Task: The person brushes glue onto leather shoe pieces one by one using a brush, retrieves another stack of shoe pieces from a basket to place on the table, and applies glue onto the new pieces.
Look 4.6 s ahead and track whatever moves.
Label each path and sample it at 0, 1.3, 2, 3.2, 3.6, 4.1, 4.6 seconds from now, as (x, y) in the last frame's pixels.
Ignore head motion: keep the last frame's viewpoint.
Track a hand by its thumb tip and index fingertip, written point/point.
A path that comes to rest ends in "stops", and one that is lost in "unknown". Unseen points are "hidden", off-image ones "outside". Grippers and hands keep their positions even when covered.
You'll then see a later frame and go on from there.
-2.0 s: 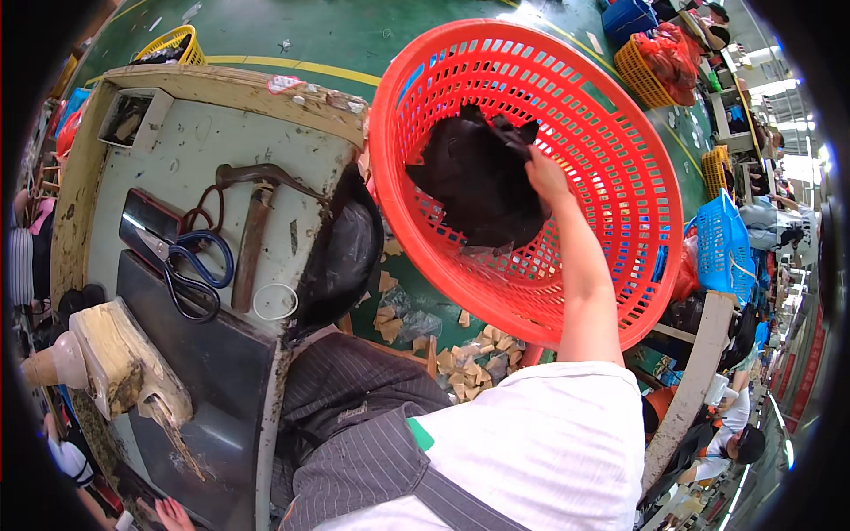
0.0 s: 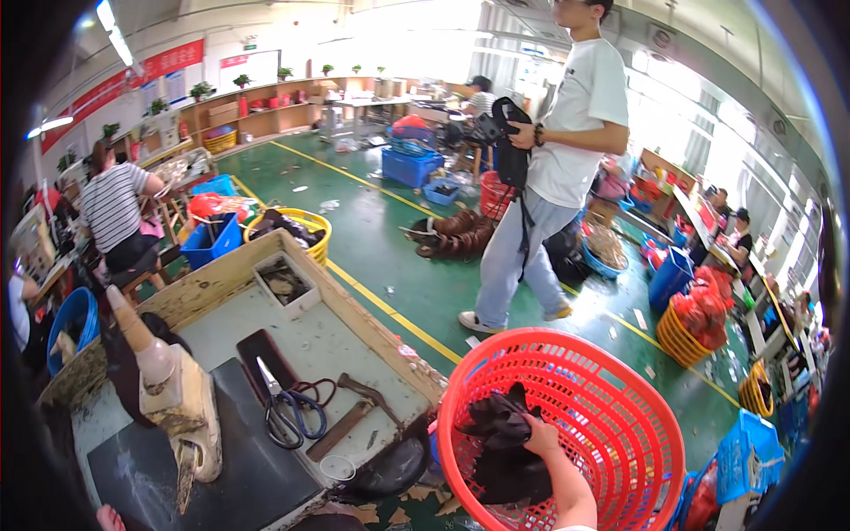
large stack of dark brown leather shoe pieces: (505, 447) (545, 422) (114, 493) (156, 369) (153, 361) (149, 358) (148, 371)
right hand: (519, 440)/(525, 416) (579, 424)/(584, 407) (118, 497)/(126, 483) (189, 328)/(196, 335) (225, 312)/(230, 320) (205, 357)/(217, 326) (131, 330)/(133, 314)

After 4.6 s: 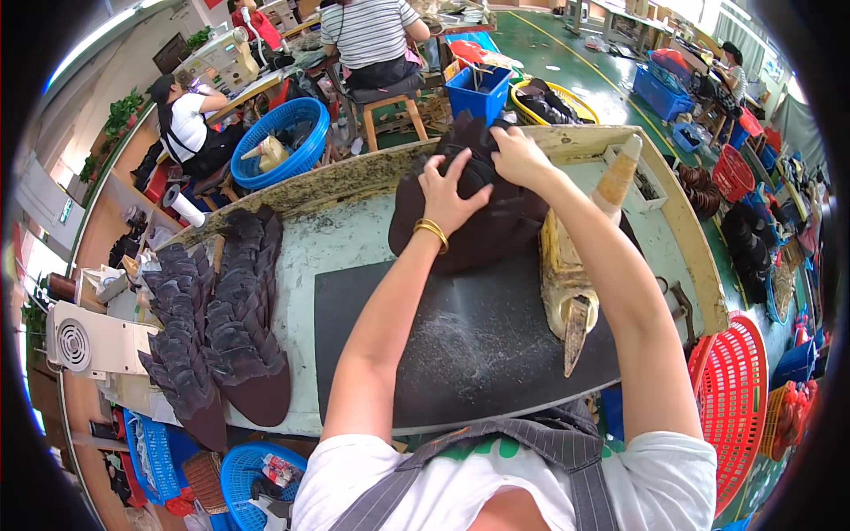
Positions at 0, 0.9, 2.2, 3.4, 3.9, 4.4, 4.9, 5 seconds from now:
small stack of dark brown leather shoe pieces: (454, 219) (445, 243) (441, 235) (404, 226) (311, 388) (417, 373) stops
left hand: (491, 197)/(467, 155) (466, 230)/(434, 183) (461, 230)/(428, 182) (418, 216)/(383, 169) (352, 400)/(341, 349) (464, 388)/(454, 312) (449, 390)/(448, 335) (448, 390)/(449, 334)
right hand: (496, 157)/(499, 141) (456, 207)/(462, 200) (443, 184)/(445, 198) (436, 188)/(430, 178) (498, 301)/(488, 285) (577, 380)/(577, 372) (445, 374)/(455, 344) (445, 374)/(446, 350)

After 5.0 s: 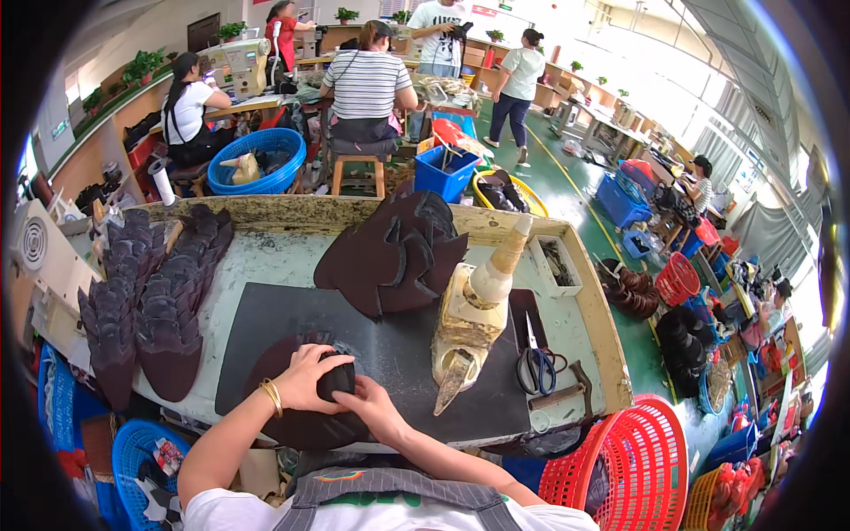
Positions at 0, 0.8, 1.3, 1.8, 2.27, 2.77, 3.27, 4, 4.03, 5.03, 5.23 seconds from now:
small stack of dark brown leather shoe pieces: (312, 389) (284, 403) (309, 399) stops
wooden glue brush: (450, 384) (450, 384) (470, 366) (506, 371) (340, 339) (328, 323) (356, 361) (326, 357) (324, 350) (327, 408) (336, 359)
dark brown leather shoe piece: (309, 389) (282, 402) (307, 398) stops
left hand: (338, 410)/(349, 360) (327, 412)/(331, 375) (351, 406)/(351, 359) (323, 452)/(332, 392) (341, 450)/(340, 394) (342, 449)/(338, 398) (336, 443)/(328, 402) (329, 449)/(326, 412) (329, 449)/(325, 413) (330, 448)/(313, 422) (331, 446)/(312, 423)
right hand: (337, 392)/(346, 377) (476, 410)/(472, 389) (477, 370)/(478, 362) (519, 354)/(516, 356) (337, 330)/(345, 331) (322, 317)/(334, 319) (358, 356)/(364, 356) (320, 343)/(332, 345) (316, 344)/(328, 345) (334, 413)/(339, 407) (341, 354)/(344, 351)

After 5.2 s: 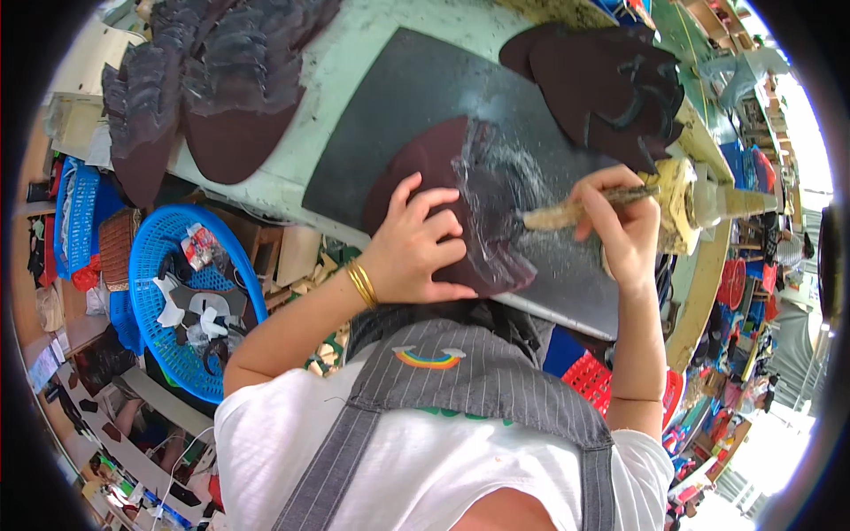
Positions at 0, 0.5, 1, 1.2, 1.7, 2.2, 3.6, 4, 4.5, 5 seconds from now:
wooden glue brush: (584, 207) (485, 98) (505, 159) (536, 192) (486, 303) (675, 279) (568, 218) (658, 274) (604, 198) (557, 202)
dark brown leather shoe piece: (445, 202) (445, 202) (445, 202) (445, 202) (401, 142) outside outside stops
left hand: (463, 290)/(453, 253) (467, 296)/(451, 257) (467, 292)/(453, 256) (466, 287)/(453, 251) (401, 164)/(400, 159) (457, 27)/outside (473, 297)/(501, 233) (465, 214)/(475, 194) (486, 241)/(494, 166) (468, 300)/(481, 255)
right hand: (570, 192)/(570, 188) (486, 98)/(492, 97) (509, 149)/(520, 157) (523, 187)/(533, 193) (484, 306)/(497, 291) (673, 274)/(677, 269) (560, 203)/(563, 212) (658, 261)/(657, 267) (615, 177)/(606, 183) (551, 184)/(552, 191)

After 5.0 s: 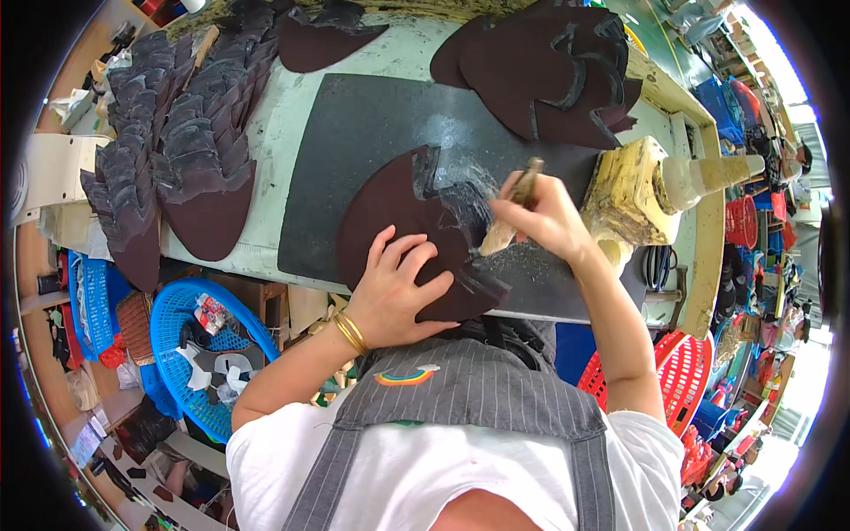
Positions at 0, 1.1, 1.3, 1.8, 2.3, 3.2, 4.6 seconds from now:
wooden glue brush: (511, 208) (477, 213) (470, 253) (507, 165) (480, 116) (506, 374) (660, 251)
dark brown leather shoe piece: (412, 236) (412, 236) (412, 236) (412, 236) (412, 236) (413, 237) (321, 54)
left hand: (449, 324)/(449, 280) (453, 322)/(431, 279) (450, 321)/(433, 278) (454, 320)/(433, 275) (448, 324)/(439, 275) (446, 311)/(433, 281) (441, 322)/(456, 251)
right hand: (499, 193)/(505, 197) (457, 220)/(472, 222) (458, 255)/(476, 254) (484, 173)/(488, 167) (464, 119)/(471, 116) (502, 365)/(501, 353) (660, 238)/(662, 237)

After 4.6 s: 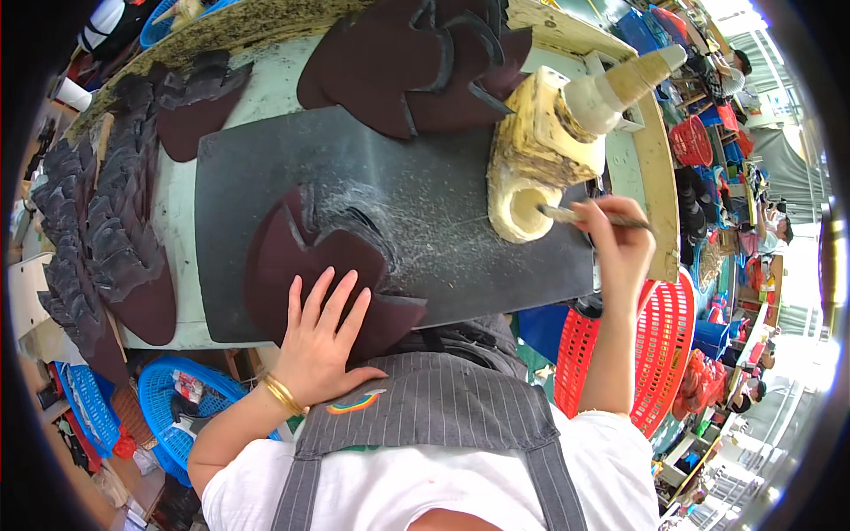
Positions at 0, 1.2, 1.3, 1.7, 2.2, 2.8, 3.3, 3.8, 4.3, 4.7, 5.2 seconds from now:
wooden glue brush: (591, 218) (423, 214) (426, 240) (404, 206) (332, 215) (398, 286) (316, 233) (364, 225) (386, 338) (587, 220) (445, 193)
dark brown leather shoe piece: (325, 279) (325, 279) (325, 279) (325, 279) (325, 279) (325, 279) (325, 279) (325, 279) (196, 226) (192, 126) (187, 141)
left hand: (370, 354)/(358, 284) (370, 353)/(369, 286) (368, 353)/(367, 287) (368, 350)/(362, 290) (369, 347)/(359, 307) (367, 343)/(350, 315) (372, 353)/(346, 325) (357, 343)/(346, 313) (183, 253)/(181, 221) (242, 138)/(216, 115) (380, 348)/(374, 273)
right hand: (586, 204)/(591, 202) (402, 208)/(412, 211) (413, 228)/(419, 229) (384, 208)/(390, 211) (317, 230)/(338, 221) (376, 300)/(391, 293) (311, 235)/(312, 228) (362, 225)/(367, 218) (379, 342)/(384, 327) (578, 208)/(579, 207) (432, 174)/(432, 178)

